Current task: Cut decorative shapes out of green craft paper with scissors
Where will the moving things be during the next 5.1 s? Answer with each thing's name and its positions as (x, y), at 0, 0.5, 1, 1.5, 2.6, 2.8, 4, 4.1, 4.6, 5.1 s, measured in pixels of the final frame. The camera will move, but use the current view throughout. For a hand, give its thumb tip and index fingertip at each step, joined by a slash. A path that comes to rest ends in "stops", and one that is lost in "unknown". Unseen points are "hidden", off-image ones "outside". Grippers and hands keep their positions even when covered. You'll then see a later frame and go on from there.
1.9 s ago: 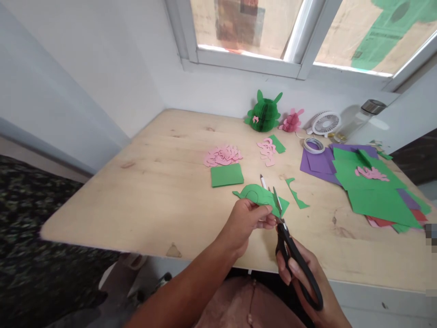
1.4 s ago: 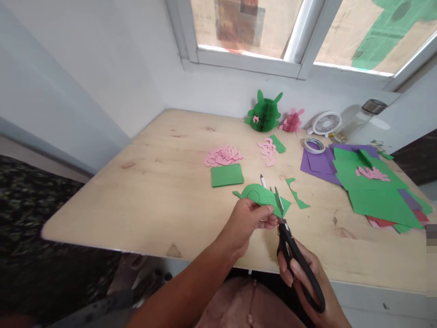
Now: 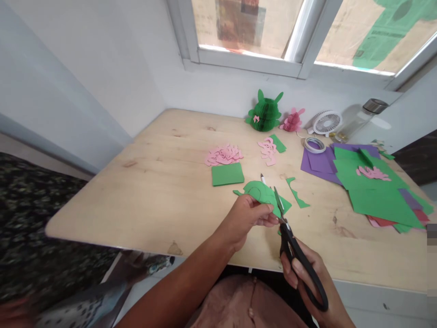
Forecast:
left hand: (278, 208)/(277, 212) (278, 205)/(275, 208) (279, 203)/(273, 206) (280, 204)/(275, 206) (280, 204)/(277, 202) (280, 202)/(278, 201) (280, 203)/(279, 204) stops
right hand: (292, 258)/(284, 263) (292, 260)/(285, 267) (291, 261)/(279, 252) (293, 266)/(285, 270) (292, 260)/(281, 254) (292, 260)/(278, 242) (297, 259)/(282, 252) stops

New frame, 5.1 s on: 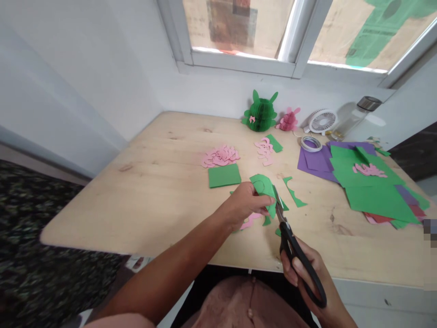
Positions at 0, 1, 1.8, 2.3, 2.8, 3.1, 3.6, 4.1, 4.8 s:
black-handled scissors: (288, 236) (291, 238) (290, 238) (287, 239) (284, 239) (281, 239) stops
left hand: (277, 202)/(276, 204) (278, 205)/(277, 206) (279, 203)/(279, 203) (278, 202)/(277, 201) (275, 199)/(269, 199) (273, 198)/(262, 201) (268, 198)/(261, 202) stops
right hand: (293, 259)/(281, 251) (294, 263)/(280, 235) (289, 259)/(280, 231) (288, 259)/(275, 231) (283, 258)/(273, 229) (279, 257)/(270, 228) (281, 260)/(270, 232) (281, 261)/(270, 242) (280, 256)/(269, 237)

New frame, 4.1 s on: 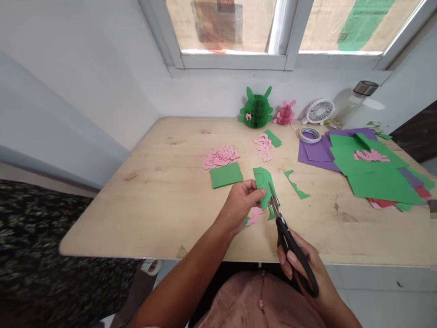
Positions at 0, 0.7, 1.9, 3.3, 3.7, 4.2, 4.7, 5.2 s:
green paper piece with drawn outlines: (264, 185) (265, 184) (269, 185) (272, 184) stops
black-handled scissors: (284, 231) (284, 228) (288, 226) (290, 226) stops
right hand: (287, 251)/(275, 234) (286, 247)/(274, 229) (290, 242)/(276, 224) (294, 245)/(279, 221) (293, 245)/(279, 221) (292, 247)/(280, 222) stops

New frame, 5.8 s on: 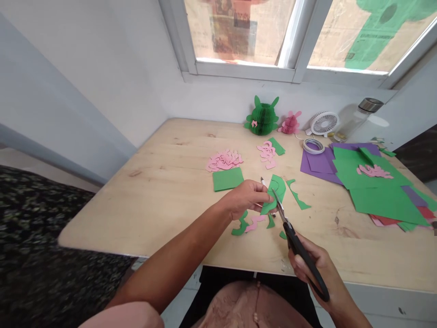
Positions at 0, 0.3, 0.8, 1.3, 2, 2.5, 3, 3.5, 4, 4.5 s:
green paper piece with drawn outlines: (275, 192) (275, 193) (274, 192) (275, 191) (277, 198) (281, 204) (277, 207) (277, 210) (275, 212) (266, 205)
black-handled scissors: (292, 236) (291, 236) (291, 236) (292, 234) (293, 237) (294, 237) (292, 238) (292, 239) (292, 241) (288, 244)
left hand: (275, 202)/(262, 201) (275, 201)/(262, 201) (276, 201)/(263, 202) (276, 197)/(266, 199) (282, 202)/(268, 203) (285, 209)/(276, 212) (281, 208)/(276, 210) (278, 203)/(276, 206) (276, 205)/(274, 209) (267, 200)/(264, 204)
right hand: (291, 256)/(283, 233) (291, 256)/(283, 232) (289, 255)/(281, 230) (291, 254)/(283, 227) (298, 256)/(281, 226) (297, 255)/(282, 246) (297, 257)/(279, 237) (297, 259)/(280, 241) (294, 260)/(278, 235) (294, 266)/(277, 248)

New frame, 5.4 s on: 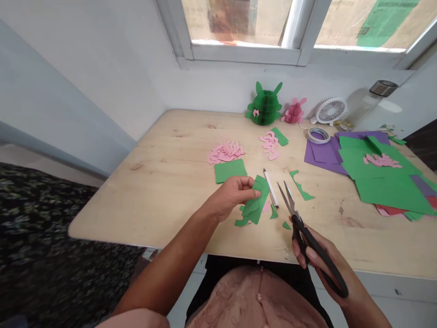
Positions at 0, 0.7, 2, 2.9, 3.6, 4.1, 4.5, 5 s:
green paper piece with drawn outlines: (256, 200) (266, 213) (267, 197) (267, 195) (275, 202) (278, 201) stops
black-handled scissors: (300, 228) (300, 190) (307, 187) (311, 203) (301, 202) (306, 203) (303, 207) (307, 207)
left hand: (265, 195)/(259, 197) (279, 215)/(277, 218) (273, 204)/(274, 210) (268, 204)/(269, 206) (277, 214)/(270, 214) (199, 177)/(187, 161) (274, 216)/(271, 213) (282, 218)/(276, 219)
right hand: (305, 246)/(288, 224) (285, 209)/(288, 186) (290, 200)/(297, 181) (300, 221)/(299, 200) (284, 214)/(290, 197) (289, 216)/(296, 200) stops

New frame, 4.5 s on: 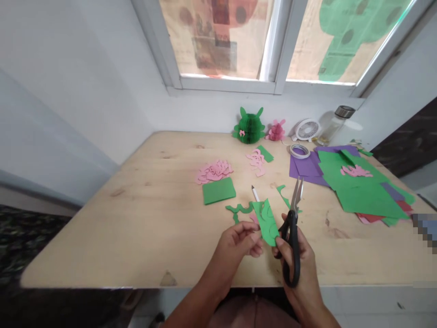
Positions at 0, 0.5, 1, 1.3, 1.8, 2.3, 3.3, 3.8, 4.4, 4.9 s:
green paper piece with drawn outlines: (266, 222) (269, 221) (265, 221) (263, 225) (261, 218) (257, 226) (261, 230) (264, 231) (262, 231) (236, 229)
black-handled scissors: (292, 222) (295, 223) (292, 223) (291, 227) (290, 224) (289, 226) (299, 229) stops
black-handled scissors with long blades: hidden hidden hidden hidden hidden (376, 233) (376, 233) (376, 233) (369, 231) (360, 229)
left hand: (263, 235)/(261, 232) (271, 237)/(266, 238) (265, 233)/(258, 237) (260, 227)/(254, 231) (255, 219)/(250, 223) (251, 224)/(245, 228) (256, 229)/(249, 232) (259, 231)/(253, 233) (258, 233)/(251, 233) (235, 229)/(228, 233)
right hand: (277, 235)/(285, 216) (275, 235)/(284, 214) (274, 236)/(284, 215) (273, 238)/(282, 218) (275, 238)/(278, 219) (293, 246)/(290, 221) (321, 240)/(320, 221) (320, 237)/(313, 224) (356, 222)/(353, 216) (350, 225)/(349, 217)

